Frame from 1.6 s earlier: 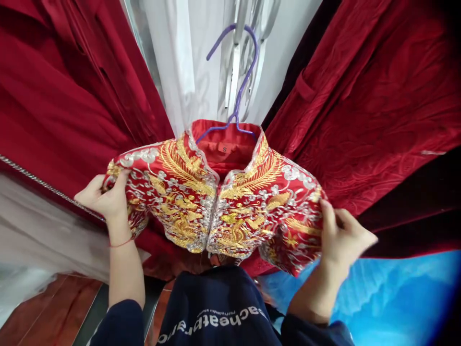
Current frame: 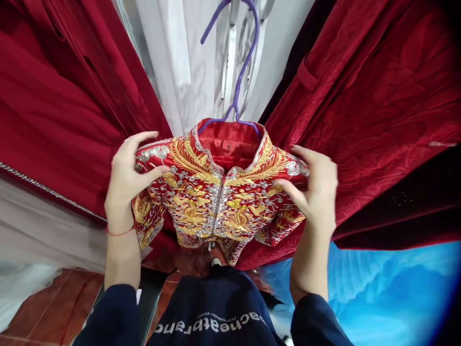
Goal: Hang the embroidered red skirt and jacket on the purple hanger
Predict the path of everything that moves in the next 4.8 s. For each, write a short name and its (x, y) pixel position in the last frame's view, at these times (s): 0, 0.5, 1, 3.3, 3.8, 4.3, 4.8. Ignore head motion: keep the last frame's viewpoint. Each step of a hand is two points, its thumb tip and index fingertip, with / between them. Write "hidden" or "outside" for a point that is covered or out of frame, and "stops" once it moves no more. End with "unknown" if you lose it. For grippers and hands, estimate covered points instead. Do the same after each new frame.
embroidered red and gold jacket: (220, 190) (224, 193) (219, 202) (221, 195) (221, 197) (221, 196) (220, 204)
left hand: (170, 166)/(158, 142) (191, 148)/(176, 145) (196, 154)/(175, 159) unknown
right hand: (278, 175)/(292, 154) (289, 139)/(286, 147) (276, 152)/(285, 165) (239, 219)/(237, 222) (239, 219)/(237, 223) (231, 211)/(229, 214) (222, 178)/(221, 188)

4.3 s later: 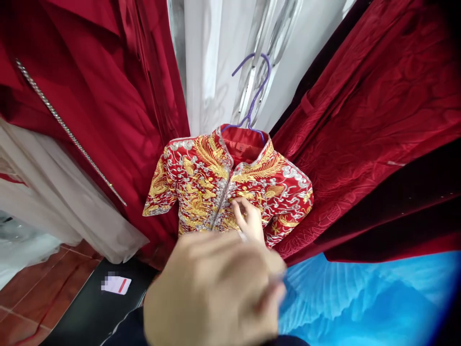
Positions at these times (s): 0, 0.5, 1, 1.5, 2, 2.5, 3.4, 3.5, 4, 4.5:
left hand: (277, 280)/(276, 276) (229, 154)/(234, 147) (230, 153)/(234, 150) (234, 159)/(239, 156) (230, 164)/(235, 162) (237, 176)/(235, 175) (218, 210)/(202, 204) (215, 220)/(204, 220) (205, 230)/(204, 236) (194, 229)/(193, 235)
right hand: (233, 202)/(231, 205) (230, 171)/(228, 180) (229, 172)/(229, 182) (230, 173)/(229, 181) (230, 170)/(225, 177) (230, 180)/(222, 188) (215, 226)/(212, 234) (211, 234)/(209, 243) (211, 241)/(210, 250) unknown

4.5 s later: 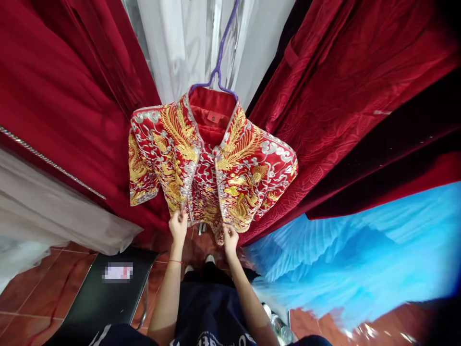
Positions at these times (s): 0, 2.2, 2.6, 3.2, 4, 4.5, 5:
embroidered red and gold jacket: (215, 159) (222, 165) (231, 173) (234, 178) (242, 191) (267, 206) (226, 252)

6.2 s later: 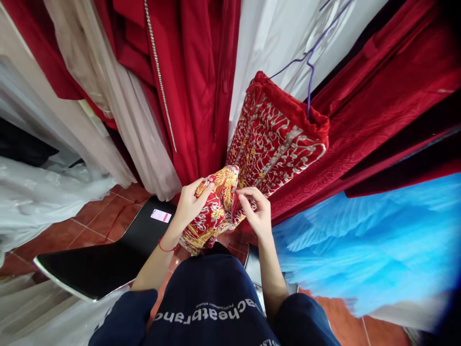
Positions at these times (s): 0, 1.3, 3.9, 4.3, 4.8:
embroidered red and gold jacket: (212, 209) (203, 225) (75, 274) (81, 279) (72, 271)
left hand: (214, 184)/(213, 190) (186, 253)/(188, 261) (50, 303)/(64, 306) (59, 310)/outside (94, 229)/(82, 235)
right hand: (240, 196)/(236, 195) (218, 190)/(209, 186) (67, 248)/(65, 250) (80, 254)/(78, 253) (126, 193)/(130, 198)

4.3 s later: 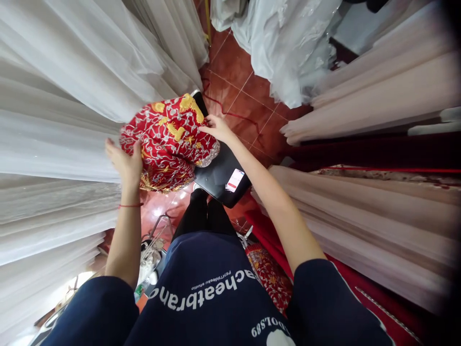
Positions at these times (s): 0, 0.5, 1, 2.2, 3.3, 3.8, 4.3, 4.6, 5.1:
embroidered red and gold jacket: (169, 142) (162, 162) hidden hidden hidden hidden hidden hidden hidden
left hand: (140, 140)/(110, 136) (214, 154)/(210, 136) (267, 324)/(270, 325) unknown
right hand: (196, 128)/(200, 122) (268, 193)/(259, 189) outside unknown

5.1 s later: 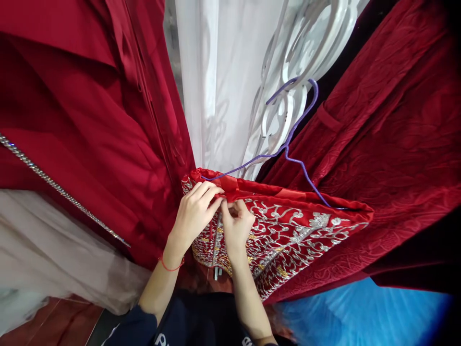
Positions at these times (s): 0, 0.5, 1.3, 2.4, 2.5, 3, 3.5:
embroidered red skirt: (263, 235) (264, 238) (266, 238) (278, 265) (278, 270) (282, 331) outside
left hand: (219, 196)/(223, 193) (221, 195)/(227, 193) (210, 191)/(179, 171) (187, 170)/(187, 176) (190, 171)/(189, 177) (169, 236)/(174, 234) outside
right hand: (223, 198)/(224, 208) (216, 212)/(215, 216) (281, 219)/(297, 208) (377, 214)/(369, 220) (378, 206)/(370, 217) (344, 278)/(346, 265) (243, 272)/(258, 261)

